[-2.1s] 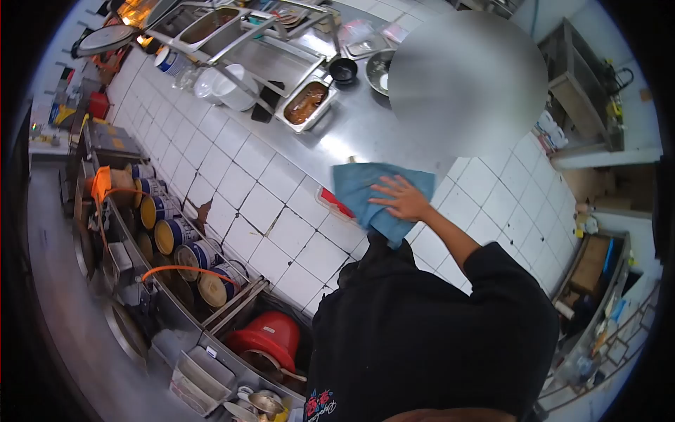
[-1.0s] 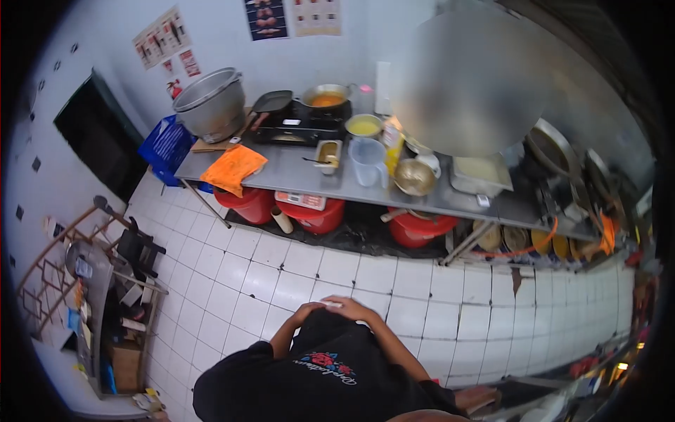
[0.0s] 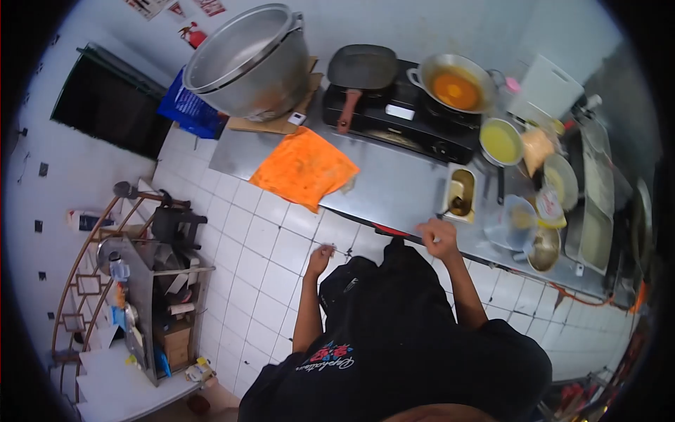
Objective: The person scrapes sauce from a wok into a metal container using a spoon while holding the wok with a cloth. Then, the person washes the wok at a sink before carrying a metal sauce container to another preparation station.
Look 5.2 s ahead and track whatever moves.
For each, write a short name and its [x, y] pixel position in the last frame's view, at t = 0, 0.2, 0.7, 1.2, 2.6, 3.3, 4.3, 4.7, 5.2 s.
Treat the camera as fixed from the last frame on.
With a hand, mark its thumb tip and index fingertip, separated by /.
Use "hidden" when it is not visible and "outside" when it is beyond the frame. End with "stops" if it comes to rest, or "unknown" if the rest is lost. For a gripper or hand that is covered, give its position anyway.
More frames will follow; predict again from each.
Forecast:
orange cloth: [305, 168] [305, 168] [298, 164] [326, 166] [413, 88] [412, 100] [362, 166] [359, 181] [377, 178]
metal wok: [455, 85] [455, 85] [455, 85] [455, 85] [462, 85] [459, 93] [408, 141] [401, 156] [428, 165]
left hand: [330, 248]/[332, 249] [305, 198]/[299, 191] [297, 170]/[296, 170] [290, 142]/[299, 131] [419, 76]/[417, 80] [414, 88]/[417, 86] [356, 161]/[357, 151] [354, 182]/[351, 168] [377, 180]/[374, 168]
right hand: [424, 230]/[418, 225] [349, 216]/[341, 211] [306, 190]/[306, 160] [325, 155]/[326, 139] [433, 219]/[432, 207] [441, 239]/[440, 228] [472, 219]/[467, 217] [446, 224]/[440, 224] [442, 230]/[435, 229]

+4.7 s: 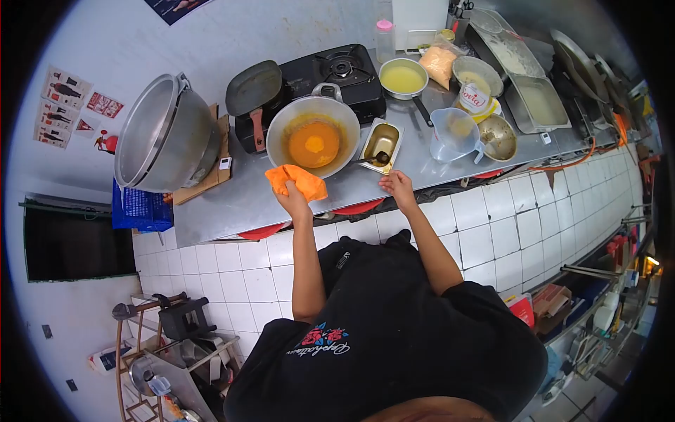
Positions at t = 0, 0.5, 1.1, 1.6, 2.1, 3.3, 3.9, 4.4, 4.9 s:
orange cloth: [297, 181] [314, 169] [319, 159] [320, 155] [326, 147] [334, 139] [333, 142] stops
metal wok: [313, 137] [343, 130] [352, 125] [354, 121] [360, 116] [377, 113] stops
dark long-handled spoon: [372, 159] [372, 159] hidden hidden hidden hidden [388, 161] [392, 167] [384, 145]
left hand: [289, 182]/[281, 173] [306, 169]/[299, 161] [314, 160]/[305, 154] [315, 156]/[308, 151] [322, 149]/[314, 146] [338, 145]/[328, 135] [337, 147]/[327, 135] [339, 149]/[326, 137] [339, 153]/[326, 139]
right hand: [391, 171]/[387, 174] [391, 178]/[386, 181] [391, 175]/[386, 176] [389, 172]/[387, 173] [390, 173]/[388, 175] [368, 161]/[367, 162] [398, 180]/[400, 173] [407, 186]/[407, 173] [389, 165]/[386, 169]

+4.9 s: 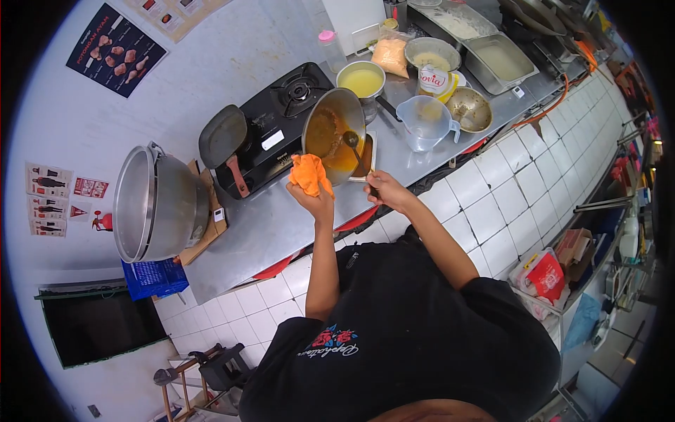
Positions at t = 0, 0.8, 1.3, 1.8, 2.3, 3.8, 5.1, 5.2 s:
orange cloth: [310, 174] [314, 177] [314, 177] [316, 178] [319, 178] [322, 179] [328, 179] [328, 179]
metal wok: [334, 134] [336, 134] [335, 134] [335, 134] [339, 133] [341, 134] [348, 133] [348, 133]
dark long-handled spoon: [359, 156] [348, 138] [355, 151] [346, 142] [338, 137] [336, 153] [347, 160] [364, 164]
left hand: [316, 179]/[299, 170] [320, 181]/[304, 173] [321, 180]/[304, 173] [322, 184]/[306, 175] [323, 183]/[307, 175] [330, 183]/[311, 178] [337, 182]/[316, 177] [338, 181]/[317, 175]
right hand: [368, 175]/[367, 180] [358, 155]/[361, 154] [364, 170]/[367, 170] [358, 162]/[359, 163] [348, 160]/[352, 162] [348, 175]/[350, 178] [356, 180]/[360, 180] [364, 181]/[367, 183]

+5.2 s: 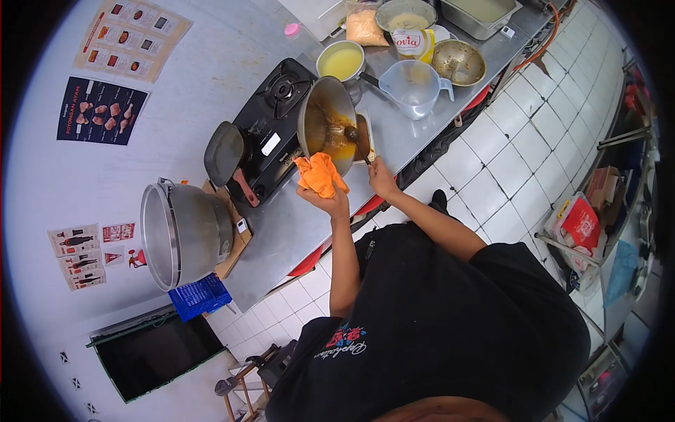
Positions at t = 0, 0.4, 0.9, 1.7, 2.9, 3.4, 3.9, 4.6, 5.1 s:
dark long-handled spoon: [361, 147] [359, 142] [340, 135] [329, 137] [327, 151] [322, 148] [332, 150] [338, 161] [335, 162]
right hand: [365, 164]/[369, 164] [365, 158]/[371, 160] [352, 151]/[356, 151] [342, 154]/[345, 158] [341, 164]/[344, 168] [346, 167]/[350, 170] [354, 167]/[357, 172] [352, 170]/[358, 173] [358, 171]/[364, 174]

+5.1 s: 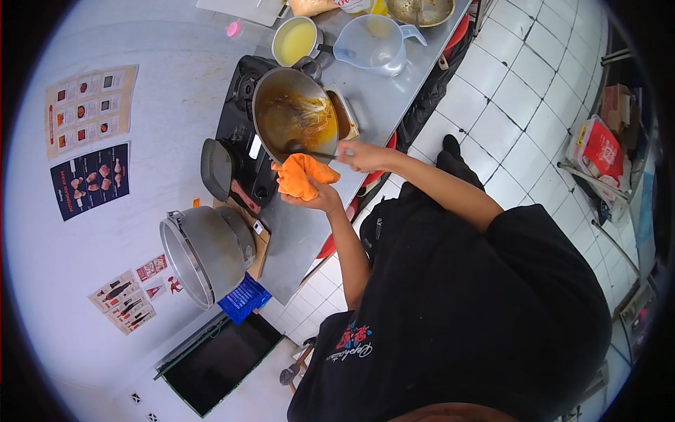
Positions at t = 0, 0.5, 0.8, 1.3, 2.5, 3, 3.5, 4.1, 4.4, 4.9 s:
dark long-handled spoon: [313, 153] [316, 152] [322, 151] [335, 130] [333, 126] [304, 150] [307, 133] [311, 127] [300, 135] [306, 135]
right hand: [340, 155]/[347, 156] [346, 157]/[353, 156] [352, 151]/[355, 148] [353, 142]/[358, 137] [349, 141]/[355, 138] [328, 159]/[335, 167] [327, 144]/[331, 154] [325, 138]/[331, 149] [317, 140]/[321, 154] [324, 142]/[330, 151]

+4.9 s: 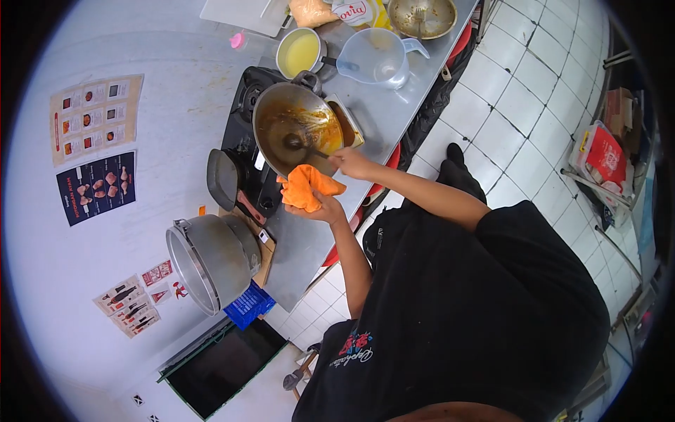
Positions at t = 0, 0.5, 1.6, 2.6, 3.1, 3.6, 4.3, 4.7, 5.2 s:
orange cloth: [308, 187] [305, 187] [308, 183] [316, 180] [319, 180] stops
dark long-handled spoon: [310, 150] [295, 135] [312, 101] [334, 145] [336, 134] [342, 136] [353, 139] [321, 140] [345, 126]
left hand: [309, 186]/[287, 194] [314, 186]/[287, 193] [320, 182]/[292, 187] [333, 177]/[311, 182] [338, 176]/[313, 181] [336, 176]/[316, 182] [338, 175]/[315, 180] [336, 178]/[310, 188] [339, 175]/[317, 177]
right hand: [327, 157]/[333, 165] [321, 148]/[327, 161] [335, 106]/[350, 105] [351, 155]/[358, 162] [349, 148]/[353, 159] [351, 154]/[356, 159] [362, 156]/[359, 162] [343, 159]/[336, 161] [351, 146]/[351, 149]

